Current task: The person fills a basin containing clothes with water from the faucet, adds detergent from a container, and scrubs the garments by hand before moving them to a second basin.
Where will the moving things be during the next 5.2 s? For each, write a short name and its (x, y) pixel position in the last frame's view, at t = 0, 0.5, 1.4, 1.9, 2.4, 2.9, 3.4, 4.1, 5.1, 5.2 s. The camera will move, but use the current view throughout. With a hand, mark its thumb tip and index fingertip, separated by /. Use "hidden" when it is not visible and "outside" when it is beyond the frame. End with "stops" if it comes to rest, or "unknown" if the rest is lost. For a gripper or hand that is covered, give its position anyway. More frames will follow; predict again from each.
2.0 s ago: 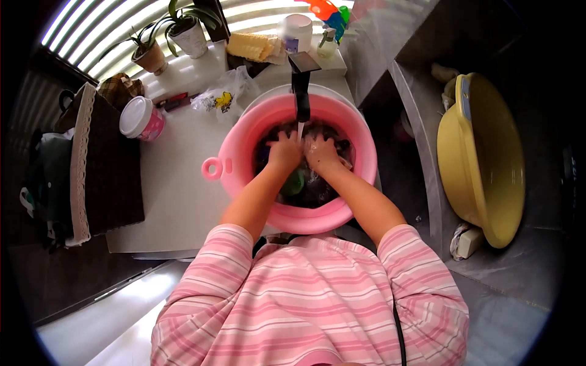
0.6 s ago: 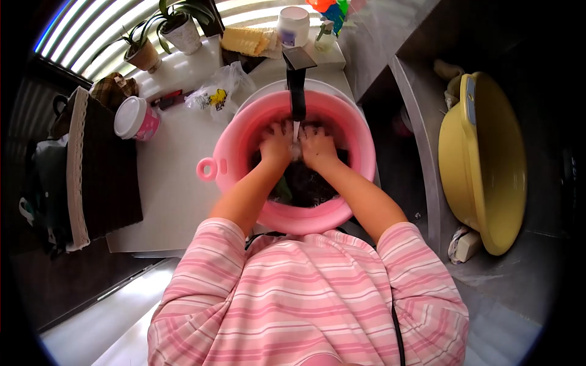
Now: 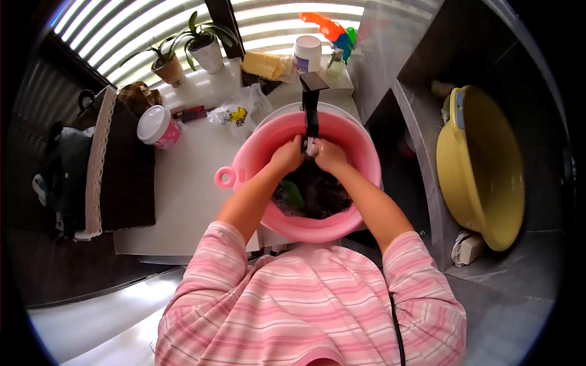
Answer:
bunch of dark wet clothes: (311, 178) (306, 194) (305, 184) (299, 237) (309, 203) (316, 170) (315, 178) (321, 253) stops
left hand: (302, 154)/(299, 139) (293, 214)/(305, 170) (296, 162)/(300, 154) (292, 184)/(306, 166) (309, 171)/(293, 153) (302, 153)/(296, 142) (304, 151)/(297, 145) (307, 141)/(309, 137) (332, 174)/(329, 158) (360, 161)/(358, 154)
right hand: (314, 149)/(313, 145) (319, 215)/(315, 172) (312, 168)/(315, 163) (319, 181)/(326, 174) (308, 179)/(323, 150) (308, 158)/(321, 135) (316, 152)/(318, 143) (317, 140)/(314, 140) (364, 153)/(368, 150) (404, 163)/(405, 163)

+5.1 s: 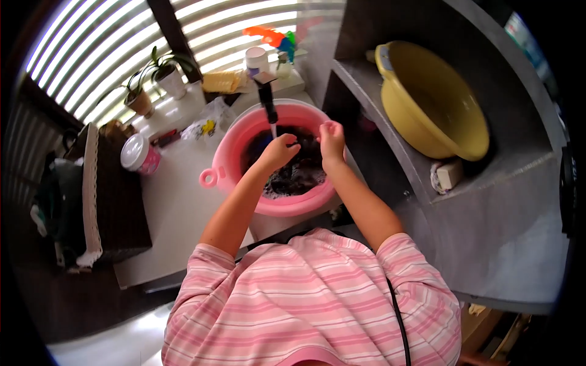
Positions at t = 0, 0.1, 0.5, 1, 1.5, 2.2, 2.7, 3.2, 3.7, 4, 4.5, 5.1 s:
yellow plastic basin: (432, 102) (432, 102) (433, 100) (375, 45) (168, 108) (149, 190) (154, 167) (160, 184) (160, 195) (158, 203) (163, 217) (168, 216)
left hand: (298, 149)/(293, 138) (318, 129)/(316, 127) (423, 102)/(404, 85) (346, 57)/(330, 38) (150, 166)/(137, 158) (151, 242)/(143, 239) (134, 213)/(135, 209) (136, 226)/(136, 227) (130, 235)/(130, 233) (182, 242)/(175, 249) (159, 265)/(150, 261) (142, 251)/(125, 242)
right hand: (321, 124)/(324, 122) (354, 116)/(356, 117) (461, 141)/(465, 151) (405, 98)/(425, 96) (202, 141)/(220, 115) (183, 207)/(191, 179) (186, 152)/(189, 148) (197, 201)/(199, 204) (202, 179)/(204, 184) (201, 195)/(201, 197) (203, 231)/(206, 230) (202, 227)/(210, 203)

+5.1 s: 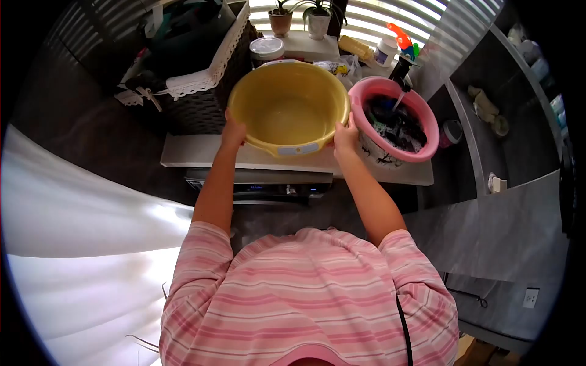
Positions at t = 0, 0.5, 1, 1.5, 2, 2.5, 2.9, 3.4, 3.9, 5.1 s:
bunch of dark wet clothes: (395, 123) (395, 123) (395, 123) (395, 123) (397, 124) (391, 125) (394, 125) (397, 119) (405, 116) (390, 128)
left hand: (244, 120)/(225, 107) (248, 115)/(232, 100) (300, 129)/(290, 110) (369, 116)/(368, 99) (392, 143)/(393, 113) (385, 121)/(388, 113) (385, 122)/(389, 113) (398, 121)/(389, 116) (397, 109)/(392, 103) (389, 107)/(385, 104)
right hand: (337, 123)/(349, 112) (334, 120)/(346, 111) (316, 120)/(335, 101) (369, 112)/(381, 99) (399, 139)/(397, 113) (397, 116)/(393, 112) (401, 122)/(396, 111) (401, 123)/(400, 107) (418, 110)/(418, 102) (392, 107)/(394, 108)

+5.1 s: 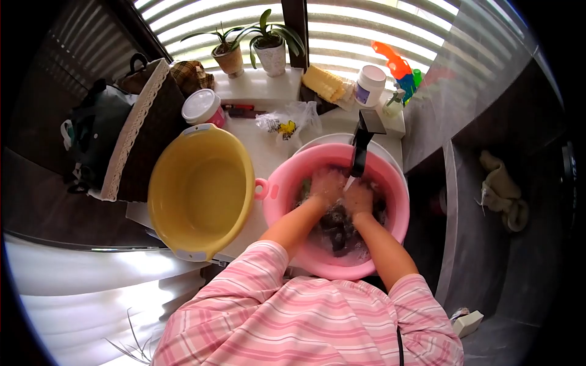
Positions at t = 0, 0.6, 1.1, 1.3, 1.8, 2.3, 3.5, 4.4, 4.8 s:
bunch of dark wet clothes: (338, 214) (337, 221) (337, 235) (337, 230) (342, 217) (343, 213) (343, 236) (338, 219) (341, 220)
left hand: (341, 185)/(339, 178) (335, 193)/(337, 181) (331, 209)/(333, 204) (329, 225)/(327, 217) (342, 202)/(338, 179) (343, 185)/(342, 174) (336, 199)/(331, 190) (317, 222)/(331, 200) (326, 218)/(335, 195)
right hand: (348, 184)/(353, 182) (351, 197)/(353, 189) (344, 215)/(350, 208) (340, 228)/(350, 213) (342, 210)/(354, 190) (350, 186)/(355, 182) (359, 205)/(366, 194) (351, 212)/(345, 200) (347, 205)/(358, 184)

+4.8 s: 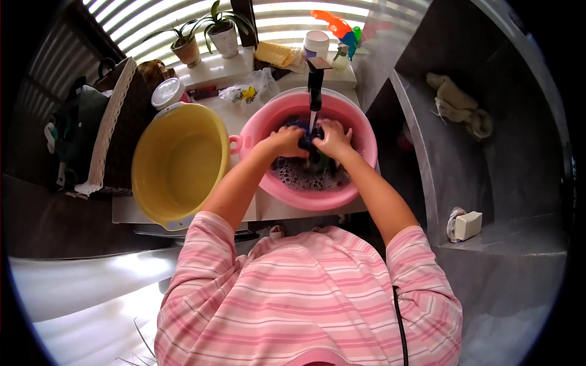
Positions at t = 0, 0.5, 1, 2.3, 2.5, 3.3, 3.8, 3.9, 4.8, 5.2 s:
bunch of dark wet clothes: (312, 147) (312, 153) (312, 153) (307, 144) (304, 144) (300, 143) (297, 145) (298, 147) (312, 144) (316, 154)
left hand: (300, 156)/(302, 135) (320, 101)/(320, 70) (304, 116)/(306, 93) (302, 139)/(283, 123) (296, 150)/(282, 131) (288, 130)/(303, 130) (278, 132)/(273, 133) (279, 136)/(273, 137) (300, 131)/(318, 133) (314, 138)/(313, 145)
right hand: (315, 140)/(321, 122) (323, 97)/(332, 68) (324, 123)/(330, 99) (316, 129)/(324, 116) (309, 147)/(308, 132) (291, 130)/(302, 129) (301, 134)/(313, 120) (303, 143)/(309, 125) (303, 146)/(320, 131) (315, 130)/(320, 133)

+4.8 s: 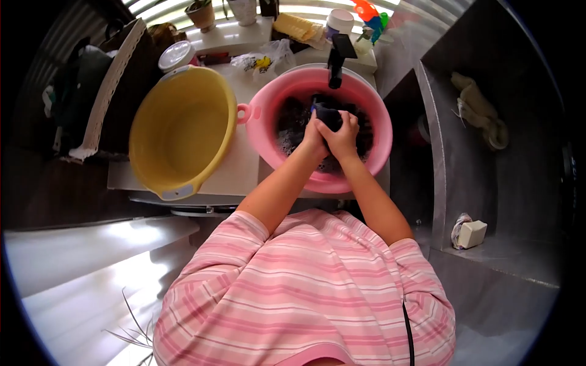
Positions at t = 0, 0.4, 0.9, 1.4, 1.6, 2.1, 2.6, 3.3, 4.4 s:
bunch of dark wet clothes: (328, 123) (330, 133) (317, 124) (309, 122) (318, 118) (320, 121) (319, 125) (324, 117) (319, 127)
left hand: (315, 108)/(334, 112) (329, 117)/(327, 124) (307, 119)/(293, 118) (294, 103)/(314, 102) (308, 112)/(322, 111) (302, 104)/(299, 103) (307, 103)/(315, 108) (313, 105)/(325, 108) (313, 142)/(309, 122)
right hand: (316, 124)/(337, 110) (330, 109)/(335, 112) (325, 125)/(327, 110) (297, 128)/(313, 112) (305, 117)/(322, 108) (333, 105)/(342, 95) (326, 115)/(324, 101) (317, 101)/(326, 104) (329, 117)/(331, 114)

